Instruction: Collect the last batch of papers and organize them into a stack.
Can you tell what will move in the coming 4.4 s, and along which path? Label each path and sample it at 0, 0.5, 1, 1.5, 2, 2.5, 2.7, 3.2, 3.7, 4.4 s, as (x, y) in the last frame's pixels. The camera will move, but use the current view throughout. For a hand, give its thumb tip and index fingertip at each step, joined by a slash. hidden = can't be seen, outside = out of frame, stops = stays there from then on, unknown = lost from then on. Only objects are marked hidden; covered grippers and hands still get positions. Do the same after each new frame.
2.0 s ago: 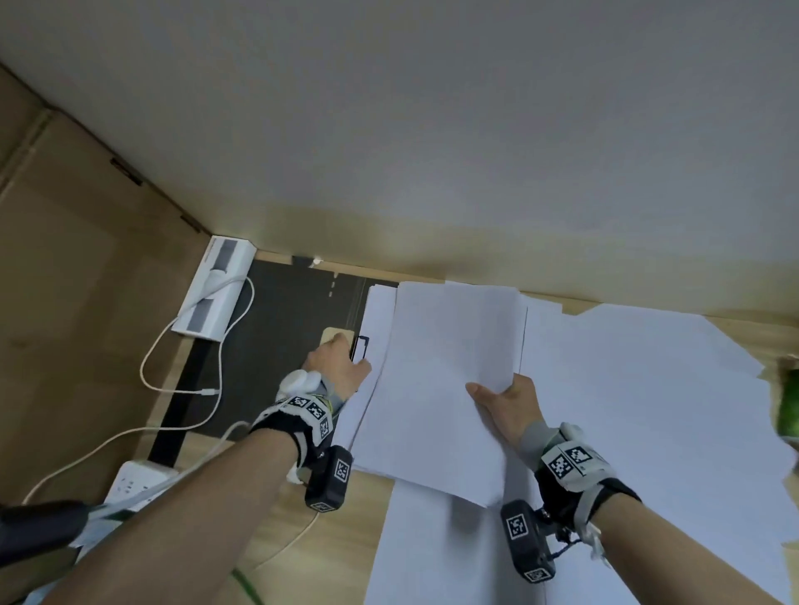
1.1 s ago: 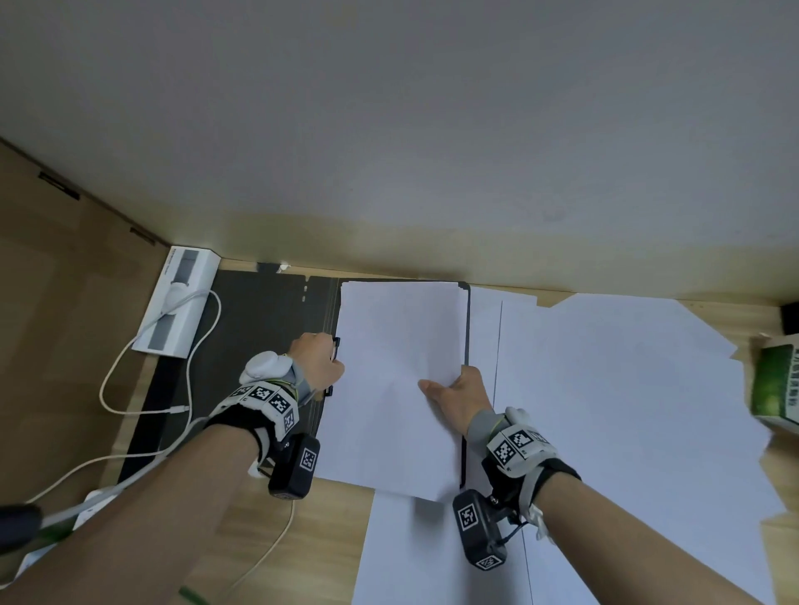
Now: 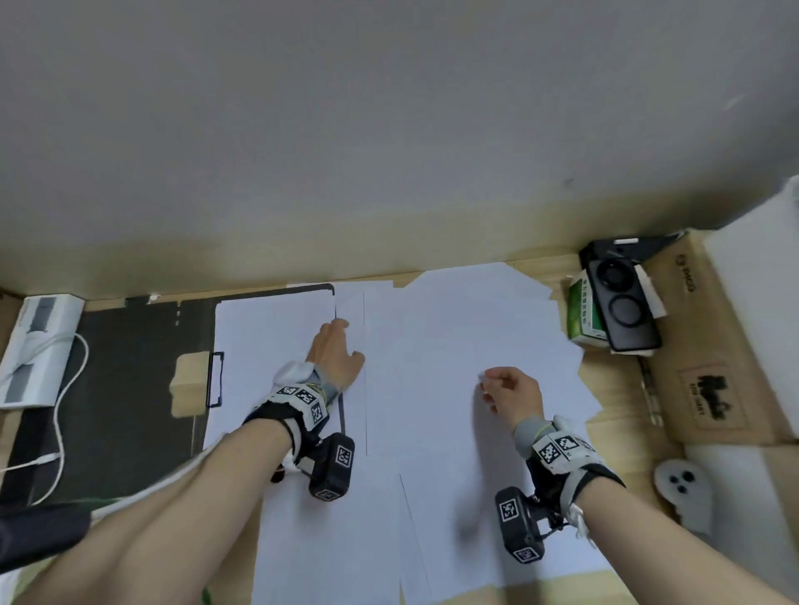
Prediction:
batch of white paper sheets: hidden (439, 358) (481, 351) (506, 356) (460, 310) (440, 319) (432, 335) (446, 370) (416, 408) (494, 394)
left hand: (354, 353)/(342, 325) (389, 355)/(383, 345) (391, 359)/(376, 333) (442, 377)/(435, 340) (399, 374)/(386, 358) (359, 357)/(360, 354) (372, 382)/(374, 364) (355, 356)/(357, 367) (376, 369)/(363, 353) (426, 381)/(412, 359)
right hand: (487, 385)/(482, 380) (485, 369)/(490, 365) (529, 372)/(530, 373) (550, 391)/(552, 396) (500, 345)/(510, 353) (521, 362)/(514, 365) (469, 376)/(485, 386) (512, 389)/(524, 399) (455, 409)/(466, 413) (549, 415)/(554, 410)

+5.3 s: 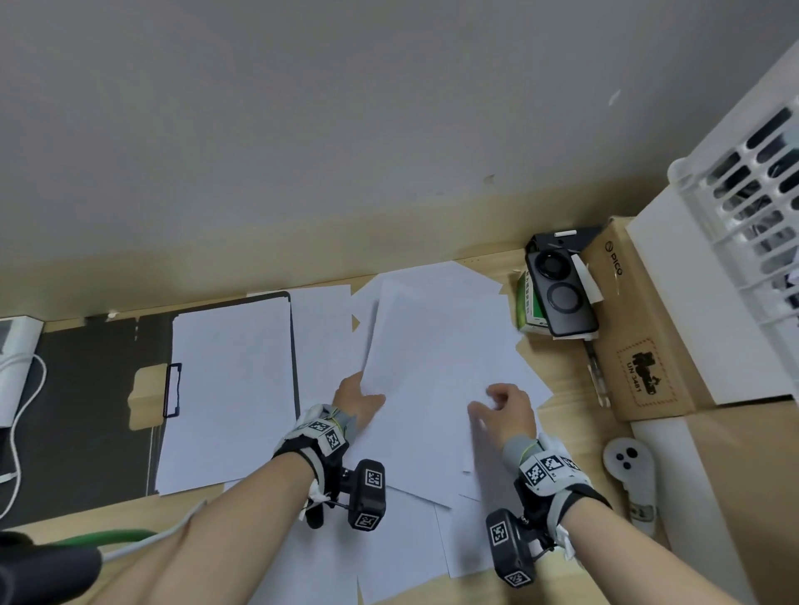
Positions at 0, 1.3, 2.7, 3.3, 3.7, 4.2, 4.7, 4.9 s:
batch of white paper sheets: (431, 389) (349, 302) (215, 375) (226, 377) stops
left hand: (383, 395)/(385, 385) (316, 306)/(309, 294) (177, 386)/(163, 393) (187, 374)/(173, 360) (334, 348)/(332, 333) (379, 367)/(359, 337) (390, 373)/(383, 357) (380, 366)/(374, 341)
right hand: (474, 406)/(487, 396) (380, 309)/(388, 296) (252, 362)/(258, 369) (305, 343)/(299, 346) (434, 359)/(433, 360) (499, 392)/(545, 390) (475, 397)/(483, 396) (492, 398)/(506, 406)

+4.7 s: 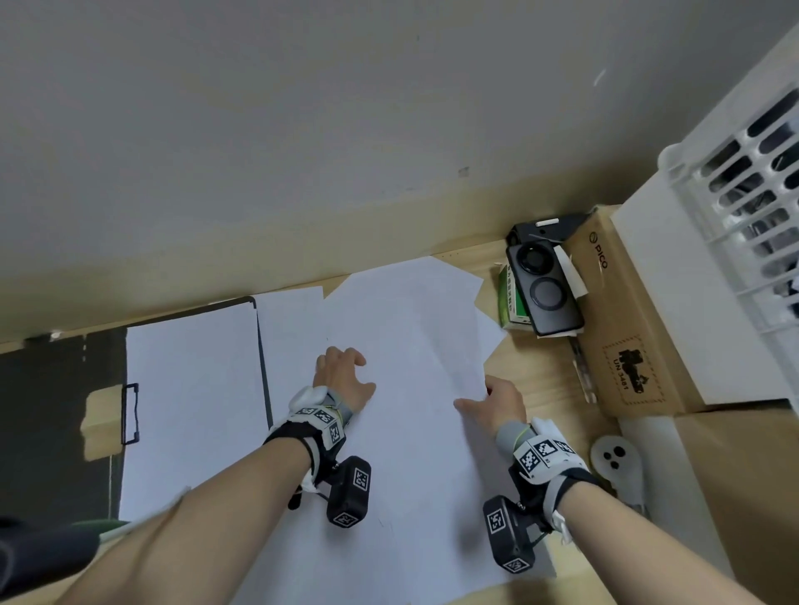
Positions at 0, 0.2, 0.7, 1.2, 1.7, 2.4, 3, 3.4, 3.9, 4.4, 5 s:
batch of white paper sheets: (418, 372) (422, 372) (430, 374) (438, 318) (397, 306) (391, 225) (382, 317) (391, 314) (371, 376) (351, 416) (389, 393)
left hand: (369, 383)/(361, 365) (358, 375)/(350, 348) (373, 379)/(365, 347) (393, 351)/(380, 333) (340, 332)/(341, 332) (318, 270)/(313, 247) (332, 326)/(331, 307) (344, 334)/(347, 320) (328, 391)/(331, 390) (280, 431)/(289, 434) (290, 415)/(304, 407)
right hand: (459, 403)/(468, 401) (477, 403)/(491, 410) (480, 402)/(478, 395) (499, 363)/(493, 356) (463, 355)/(464, 355) (430, 294)/(439, 278) (409, 327)/(416, 314) (420, 329)/(426, 319) (430, 379)/(437, 371) (429, 420)/(439, 421) (465, 377)/(467, 382)

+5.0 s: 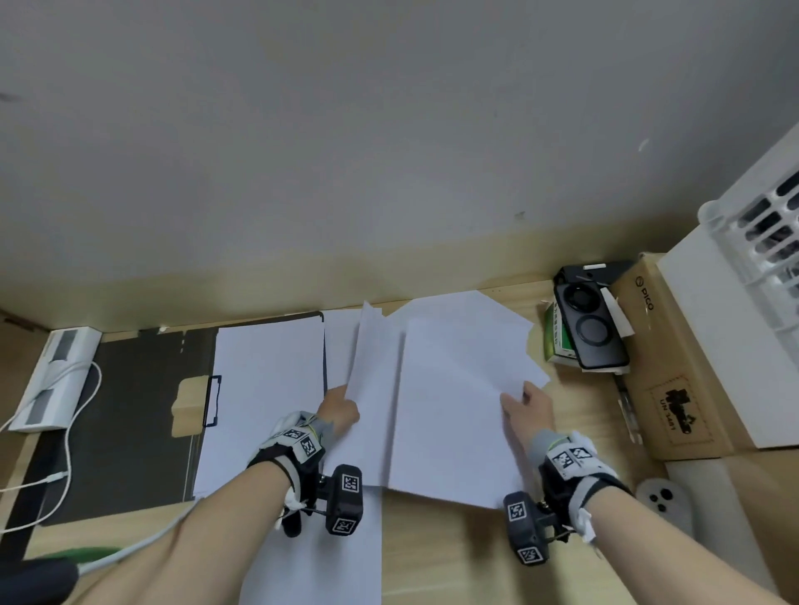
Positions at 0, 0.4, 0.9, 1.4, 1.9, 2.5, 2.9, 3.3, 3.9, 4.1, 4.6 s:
batch of white paper sheets: (437, 408) (417, 415) (453, 384) (464, 424) (437, 403) (444, 428) (448, 424) (455, 407) (452, 431) (450, 392) (450, 322)
left hand: (348, 416)/(361, 411) (375, 407)/(382, 405) (406, 358)/(402, 337) (410, 389)/(414, 374) (345, 381)/(357, 387) (412, 407)/(404, 397) (400, 409)/(407, 406) (402, 383)/(396, 377) (406, 408)/(402, 400) (407, 389)/(398, 373) (410, 335)/(409, 321)
right hand: (510, 400)/(512, 405) (469, 403)/(464, 406) (516, 387)/(546, 375) (528, 402)/(543, 388) (530, 402)/(527, 404) (498, 391)/(494, 396) (493, 387)/(487, 394) (514, 389)/(497, 377) (489, 420)/(492, 415) (488, 391)/(485, 376) (476, 337)/(486, 324)

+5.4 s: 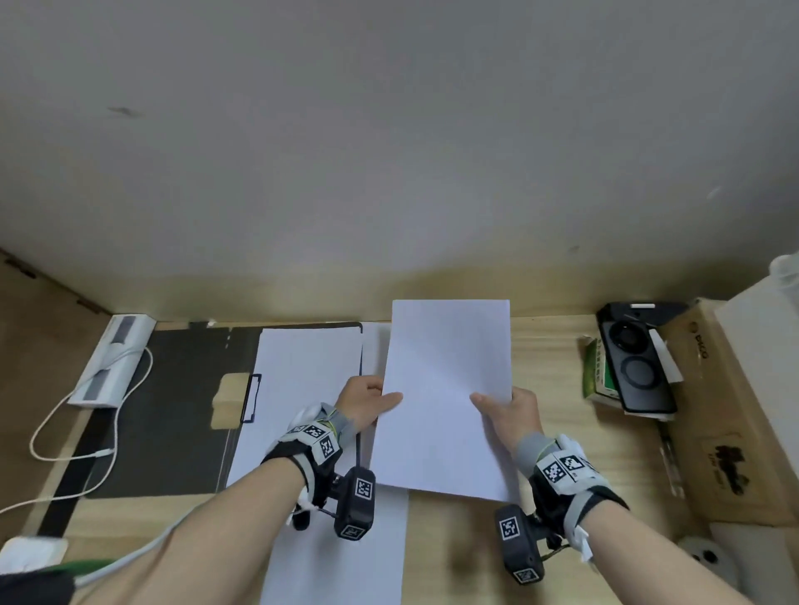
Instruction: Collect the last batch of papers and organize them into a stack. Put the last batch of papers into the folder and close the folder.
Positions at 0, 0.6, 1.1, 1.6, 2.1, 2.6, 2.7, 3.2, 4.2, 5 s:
batch of white paper sheets: (447, 395) (336, 407) (294, 405) (281, 404) (292, 405) stops
batch of white paper sheets: (356, 499) (356, 499) (356, 499) (356, 499) (356, 499) (356, 499) (365, 468) (401, 417) (435, 422) (469, 426)
left hand: (402, 395)/(396, 399) (260, 396)/(243, 392) (251, 391)/(246, 394) (253, 390)/(246, 394) (250, 399)/(237, 384) (327, 425)/(334, 399) (327, 423)/(334, 398) (344, 391)/(350, 375) (383, 390)/(381, 368) (430, 392)/(429, 372)
right hand: (475, 397)/(478, 395) (366, 402)/(368, 402) (321, 398)/(328, 408) (312, 399)/(316, 412) (402, 409)/(425, 401) (382, 453)/(397, 434) (388, 463)/(394, 457) (441, 363)/(444, 361) (455, 421)/(473, 422) (504, 404)/(506, 397)

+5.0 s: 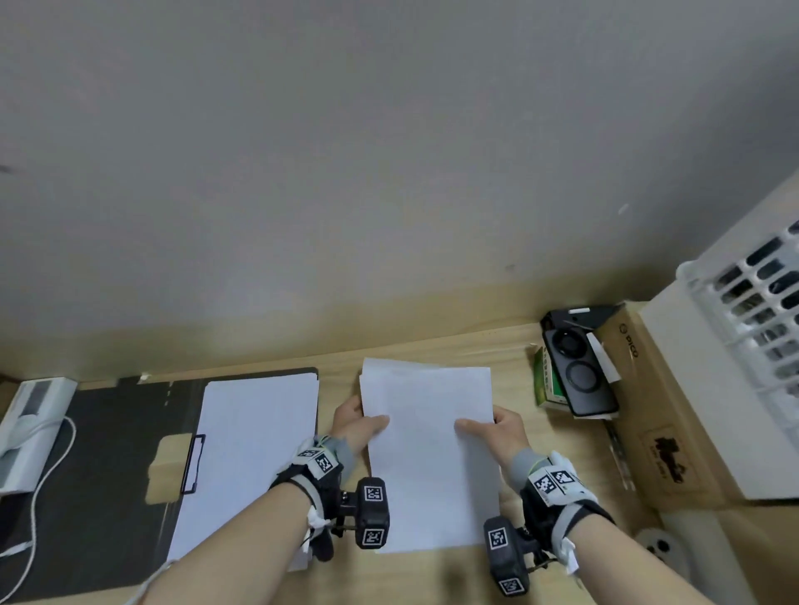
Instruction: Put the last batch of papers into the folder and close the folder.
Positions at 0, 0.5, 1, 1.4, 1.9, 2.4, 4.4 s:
dark gray clip folder: (172, 474) (172, 474) (172, 474) (172, 474) (218, 476) (286, 476) (291, 472)
batch of white paper sheets: (250, 462) (250, 462) (250, 462) (250, 462) (283, 461) (338, 464) hidden
batch of white paper sheets: (428, 455) (386, 338) (380, 394) (338, 442) (379, 459) (420, 464) (366, 462)
left hand: (387, 424)/(384, 403) (345, 351)/(336, 332) (337, 396)/(336, 381) (286, 417)/(289, 407) (290, 466)/(281, 449) (342, 457)/(342, 465) (320, 456)/(314, 468)
right hand: (460, 427)/(461, 419) (428, 353)/(435, 339) (417, 395)/(424, 387) (386, 410)/(385, 410) (419, 432)/(417, 430) (458, 440)/(457, 441) (409, 445)/(421, 435)

